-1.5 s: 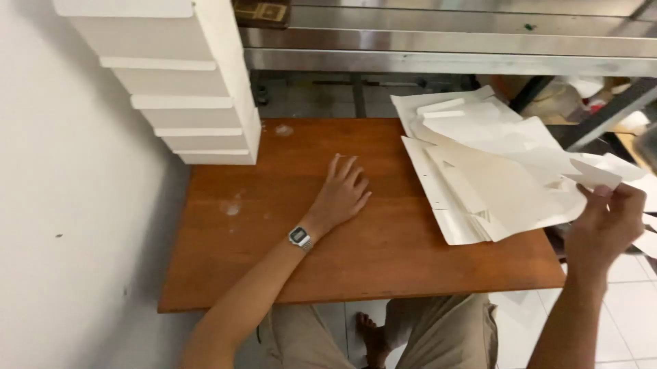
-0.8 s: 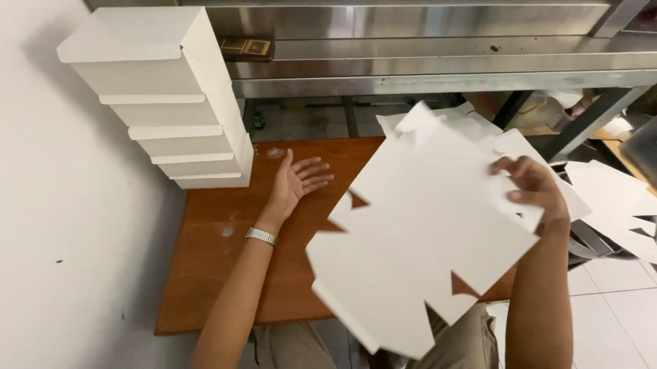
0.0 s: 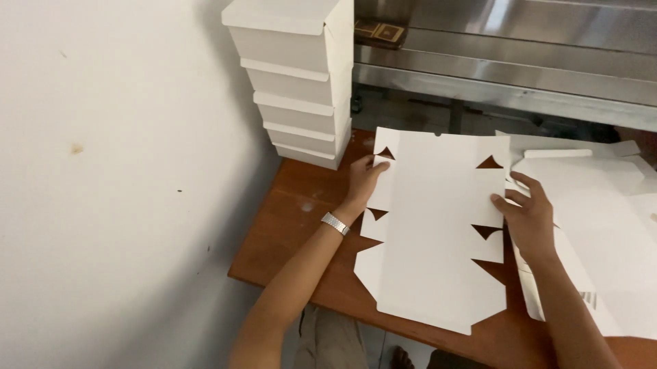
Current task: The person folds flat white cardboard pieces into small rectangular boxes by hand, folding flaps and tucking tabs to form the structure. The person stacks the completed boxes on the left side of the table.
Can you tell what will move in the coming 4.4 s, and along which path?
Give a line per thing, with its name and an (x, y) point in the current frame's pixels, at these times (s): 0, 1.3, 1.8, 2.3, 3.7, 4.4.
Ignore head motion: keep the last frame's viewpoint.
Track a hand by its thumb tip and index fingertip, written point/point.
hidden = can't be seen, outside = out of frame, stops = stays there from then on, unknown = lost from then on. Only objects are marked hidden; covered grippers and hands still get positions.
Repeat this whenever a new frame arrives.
white cardboard folding box: (435, 225) (444, 231) (442, 234) (441, 238) (414, 264) (417, 267)
left hand: (389, 166)/(385, 161) (416, 184)/(396, 144) (413, 186)/(404, 132) (405, 189)/(412, 148) (462, 226)/(452, 223) (470, 231)/(460, 222)
right hand: (496, 198)/(516, 175) (480, 213)/(532, 172) (478, 212)/(499, 171) (475, 215)/(496, 171) (473, 200)/(470, 181) (472, 210)/(474, 193)

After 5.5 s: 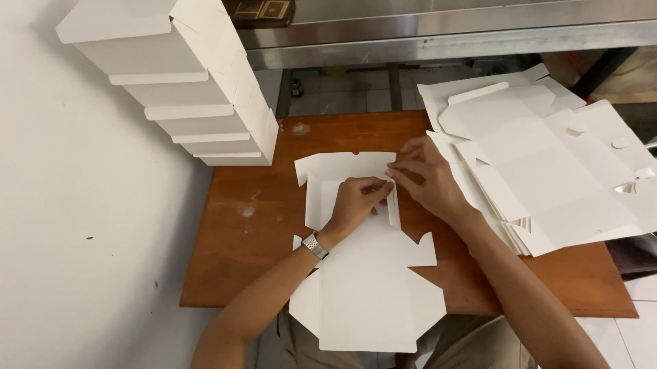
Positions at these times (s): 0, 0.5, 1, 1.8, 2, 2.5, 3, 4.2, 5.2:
white cardboard folding box: (362, 246) (362, 247) (362, 248) (352, 244) (391, 190) (367, 175) stops
left hand: (393, 187)/(392, 190) (386, 185)/(389, 188) (327, 143)/(310, 139) (398, 190)/(395, 186) (420, 154)/(402, 155) (424, 199)/(409, 210) (420, 200)/(408, 202) (424, 200)/(416, 202) (415, 203)/(411, 195)
right hand: (390, 173)/(393, 169) (393, 187)/(386, 172) (393, 182)/(398, 166) (413, 195)/(419, 198) (448, 169)/(452, 171) (427, 207)/(435, 218) (428, 199)/(430, 207) (422, 200)/(425, 208) (432, 201)/(437, 209)

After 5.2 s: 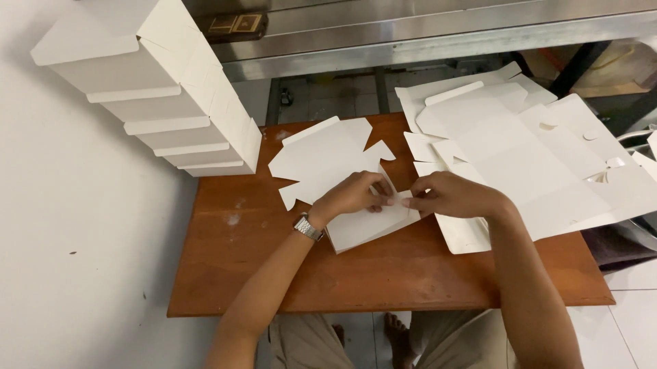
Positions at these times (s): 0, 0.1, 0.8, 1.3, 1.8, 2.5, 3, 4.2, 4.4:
white cardboard folding box: (343, 179) (343, 179) (336, 182) (331, 185) (330, 187) (334, 193) (341, 221) (341, 221) (345, 211)
left hand: (394, 205)/(391, 197) (395, 205)/(393, 198) (385, 186)/(390, 191) (389, 194)/(394, 190) (389, 191)/(393, 187) (284, 207)/(261, 220) (315, 244)/(315, 258) (382, 172)/(361, 174) (367, 171)/(364, 166)
right hand: (409, 202)/(415, 209) (409, 198)/(417, 208) (398, 194)/(416, 205) (396, 198)/(417, 213) (395, 195)/(408, 210) (393, 171)/(393, 165) (407, 205)/(385, 190) (392, 217)/(405, 219) (388, 192)/(394, 195)

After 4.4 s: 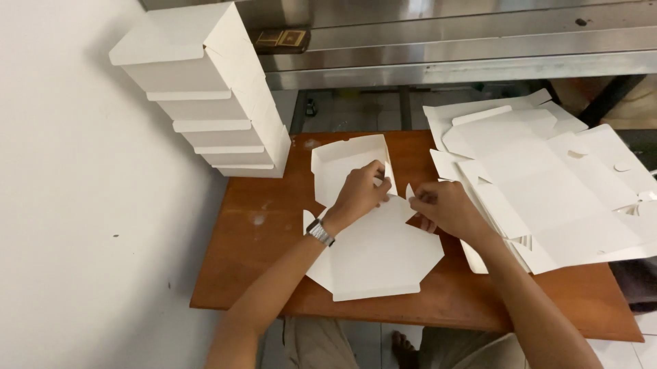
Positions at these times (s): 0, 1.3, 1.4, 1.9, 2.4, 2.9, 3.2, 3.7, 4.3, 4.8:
white cardboard folding box: (368, 220) (349, 207) (348, 207) (344, 205) (345, 205) (346, 203) (347, 202) (365, 212) (403, 166) (358, 172)
left hand: (392, 183)/(389, 179) (388, 196)/(390, 178) (388, 197)/(390, 179) (386, 191)/(384, 183) (388, 189)/(386, 183) (390, 195)/(387, 193) (392, 193)/(390, 189) (360, 153)/(365, 159) (451, 235)/(454, 180) (371, 234)/(382, 209)
right hand: (412, 205)/(417, 208) (388, 210)/(393, 200) (387, 210)/(393, 200) (387, 202)/(389, 196) (387, 201)/(391, 198) (393, 199)/(395, 196) (394, 201)/(391, 190) (399, 220)/(406, 169) (490, 145)/(444, 133) (436, 161)/(414, 168)

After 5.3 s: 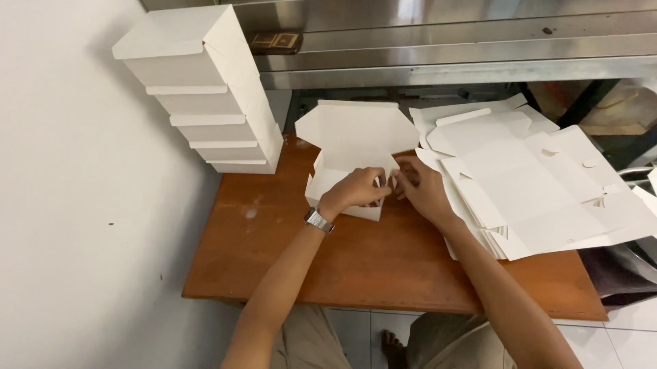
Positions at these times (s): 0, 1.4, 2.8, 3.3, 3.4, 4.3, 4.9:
white cardboard folding box: (354, 164) (375, 161) (364, 159) (363, 157) (363, 157) (379, 181) (367, 184)
left hand: (395, 191)/(382, 191) (390, 198)/(390, 191) (385, 184)/(388, 180) (329, 136)/(305, 97) (333, 128)/(323, 102) (333, 156)/(325, 164) (322, 161)/(327, 148)
right hand: (393, 172)/(395, 163) (400, 184)/(398, 183) (389, 193)/(382, 185) (413, 159)/(428, 140) (413, 160)/(417, 164) (423, 154)/(429, 160) (415, 171)/(405, 147)

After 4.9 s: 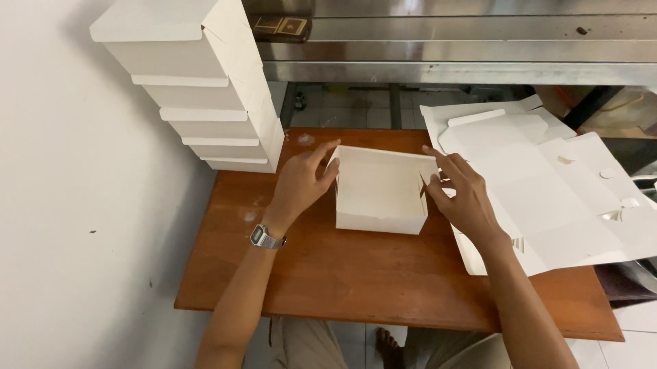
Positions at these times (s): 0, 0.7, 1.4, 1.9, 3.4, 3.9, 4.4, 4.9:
white cardboard folding box: (381, 191) (384, 197) (376, 181) (377, 180) (380, 173) stops
left hand: (334, 165)/(338, 149) (346, 197)/(343, 169) (338, 183)/(344, 150) (333, 182)/(340, 157) (364, 205)/(368, 160) (364, 190)/(372, 163) (373, 187)/(382, 174) (345, 212)/(336, 147)
right hand: (434, 178)/(425, 152) (431, 195)/(417, 177) (427, 186)/(415, 163) (429, 189)/(414, 168) (398, 210)/(404, 174) (401, 191)/(392, 172) (391, 188)/(384, 183) (415, 188)/(413, 177)

